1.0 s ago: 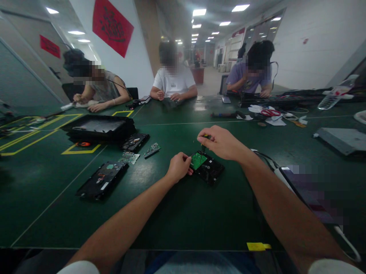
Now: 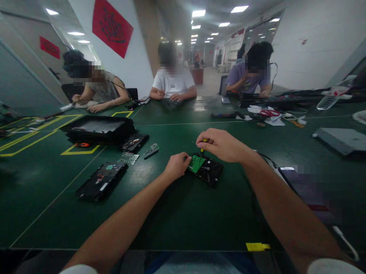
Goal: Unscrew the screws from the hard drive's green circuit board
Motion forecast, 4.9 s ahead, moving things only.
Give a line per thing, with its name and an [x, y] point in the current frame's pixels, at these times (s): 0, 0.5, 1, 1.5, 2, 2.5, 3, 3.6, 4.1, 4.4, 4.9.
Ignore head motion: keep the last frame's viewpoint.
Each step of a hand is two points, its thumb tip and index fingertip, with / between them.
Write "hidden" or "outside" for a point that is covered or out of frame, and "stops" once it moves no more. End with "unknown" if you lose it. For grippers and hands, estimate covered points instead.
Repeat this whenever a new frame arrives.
left hand: [191, 157]/[191, 160] [190, 160]/[189, 163] [194, 179]/[198, 156] [196, 179]/[200, 156] [199, 180]/[198, 158] [195, 176]/[194, 157] stops
right hand: [200, 143]/[198, 145] [203, 145]/[201, 147] [203, 145]/[201, 141] [203, 144]/[201, 143] [205, 144]/[201, 142] [206, 141]/[202, 140] [206, 143]/[200, 140] [205, 147]/[201, 145] [208, 145]/[202, 141] [205, 142]/[208, 142] [204, 140]/[202, 143]

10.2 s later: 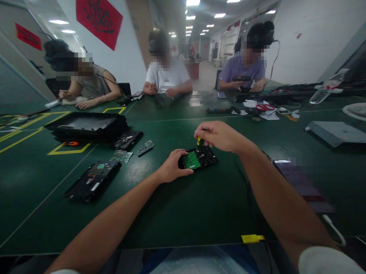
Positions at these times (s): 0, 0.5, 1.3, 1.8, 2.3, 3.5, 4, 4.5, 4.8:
right hand: [196, 133]/[197, 139] [198, 135]/[202, 137] [197, 136]/[198, 136] [197, 133]/[195, 138] [198, 133]/[203, 135] [193, 134]/[195, 140] [194, 136]/[199, 138] [199, 140]/[195, 137] [195, 140]/[198, 139]

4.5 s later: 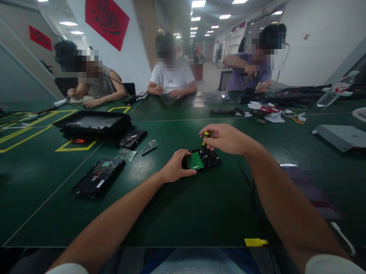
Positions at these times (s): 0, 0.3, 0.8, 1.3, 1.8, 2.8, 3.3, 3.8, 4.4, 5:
yellow and black screwdriver: [204, 141] [205, 142] [206, 142] [206, 141] [205, 141] [214, 127] [211, 129] [193, 135] [193, 132] [223, 137]
right hand: [204, 141]/[199, 137] [200, 141]/[203, 140] [197, 137]/[201, 144] [199, 139]/[203, 140] [200, 142]/[202, 139] [213, 128]/[213, 120] [210, 132]/[209, 126] [193, 138]/[192, 136] [192, 135]/[192, 135] [214, 142]/[213, 141]

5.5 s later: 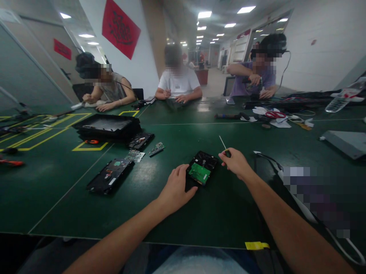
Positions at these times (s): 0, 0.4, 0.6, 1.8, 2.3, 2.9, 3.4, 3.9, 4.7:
yellow and black screwdriver: [227, 152] [221, 152] [223, 151] [220, 156] [218, 158] stops
left hand: [195, 187]/[192, 166] [198, 198]/[200, 176] [198, 195]/[199, 176] [206, 184]/[206, 168] [210, 184]/[209, 168] stops
right hand: [220, 155]/[222, 156] [213, 155]/[215, 155] [215, 156]/[216, 155] [216, 164]/[216, 162] [214, 164]/[215, 164] [214, 163]/[215, 165] [213, 164]/[214, 164] [213, 162]/[215, 163] [213, 161]/[212, 160]

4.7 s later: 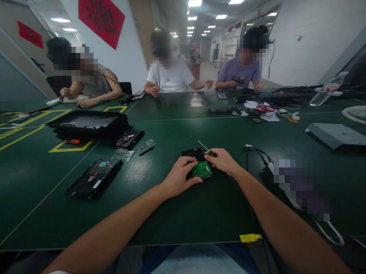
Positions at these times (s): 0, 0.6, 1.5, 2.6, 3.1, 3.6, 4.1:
yellow and black screwdriver: [210, 151] [208, 147] [221, 136] [217, 139] stops
left hand: [201, 180]/[201, 163] [201, 177]/[199, 160] [202, 172]/[199, 157] [201, 171]/[199, 156] [201, 171]/[199, 156] [200, 171]/[199, 156] [204, 167]/[200, 156]
right hand: [205, 156]/[205, 155] [204, 150]/[203, 150] [220, 137]/[226, 127] [213, 141]/[216, 127] [212, 141]/[215, 127] [213, 141]/[217, 127] [214, 140]/[218, 127]

